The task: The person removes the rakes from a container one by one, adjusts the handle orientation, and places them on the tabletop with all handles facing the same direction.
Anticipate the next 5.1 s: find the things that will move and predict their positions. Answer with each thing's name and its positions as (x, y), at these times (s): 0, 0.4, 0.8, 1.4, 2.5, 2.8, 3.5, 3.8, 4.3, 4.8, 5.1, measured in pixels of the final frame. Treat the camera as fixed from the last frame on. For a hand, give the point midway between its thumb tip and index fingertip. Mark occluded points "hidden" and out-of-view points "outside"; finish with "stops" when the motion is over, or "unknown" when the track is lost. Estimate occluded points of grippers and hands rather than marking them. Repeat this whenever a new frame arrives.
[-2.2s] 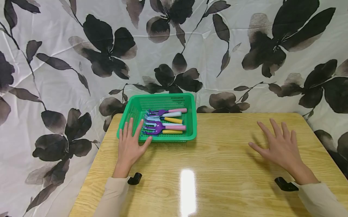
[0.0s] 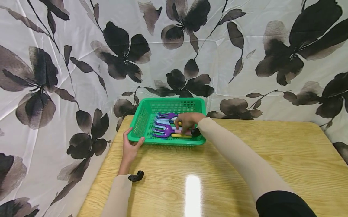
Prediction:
purple rake with pink handle: (173, 131) (174, 131) (174, 127) (185, 115) (253, 123) (274, 130) (292, 137) stops
right hand: (183, 132) (185, 133) (183, 127) (197, 116) (265, 129) (284, 137) (300, 142) (299, 143) (299, 144) (300, 130) (292, 119)

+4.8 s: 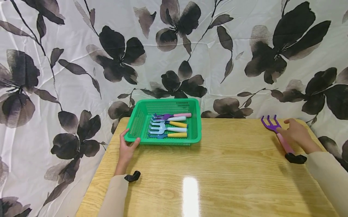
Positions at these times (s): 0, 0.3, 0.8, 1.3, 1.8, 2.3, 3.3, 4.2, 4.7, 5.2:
purple rake with pink handle: (173, 115) (173, 115) (173, 115) (173, 115) (173, 115) (173, 115) (172, 116) (171, 114) (176, 106) (200, 105)
right hand: (288, 127) (280, 116) (254, 102) (217, 93) (190, 97) (179, 105) (178, 117) (177, 114) (183, 107) (207, 107)

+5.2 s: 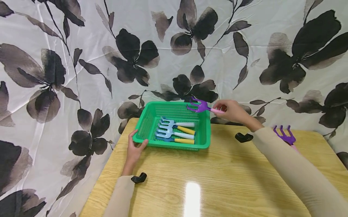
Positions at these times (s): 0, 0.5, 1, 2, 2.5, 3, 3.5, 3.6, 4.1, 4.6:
purple rake with pink handle: (211, 110) (242, 118) (267, 131) (275, 142) stops
right hand: (218, 112) (250, 121) (274, 134) (280, 145) (279, 146) (280, 142) (272, 123) (265, 119) (230, 106) (196, 107)

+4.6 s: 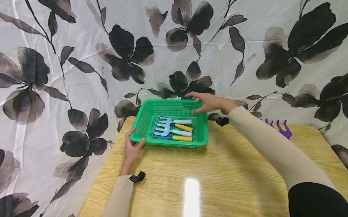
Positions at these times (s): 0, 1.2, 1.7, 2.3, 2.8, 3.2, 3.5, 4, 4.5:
light blue rake: (173, 121) (174, 121) (174, 121) (173, 117) (181, 108) (198, 103) (214, 101) (240, 114) (252, 129)
right hand: (193, 104) (179, 122) (179, 123) (179, 118) (188, 109) (207, 103) (222, 103) (247, 117) (258, 132)

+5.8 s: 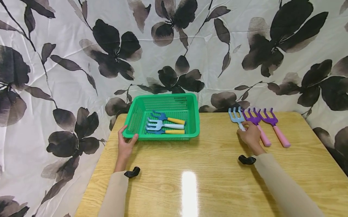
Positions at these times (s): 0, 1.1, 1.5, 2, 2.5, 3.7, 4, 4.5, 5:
dark blue rake with yellow handle: (167, 119) (167, 119) (167, 119) (167, 119) (167, 119) (167, 117) (166, 112) (174, 103) (206, 97)
right hand: (246, 128) (220, 105) (198, 100) (175, 105) (174, 114) (175, 118) (174, 113) (183, 105) (216, 99)

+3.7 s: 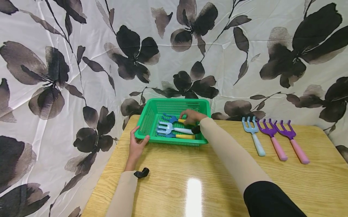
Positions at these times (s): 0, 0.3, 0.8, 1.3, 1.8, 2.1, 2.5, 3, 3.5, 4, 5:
dark blue rake with yellow handle: (178, 121) (178, 116) (187, 107) (221, 103) (270, 116) (291, 131) (312, 158) (325, 186) (324, 189) (323, 193) (323, 196)
right hand: (186, 122) (186, 117) (196, 110) (231, 106) (278, 121) (300, 136) (325, 166) (335, 194) (334, 198) (333, 202) (334, 189)

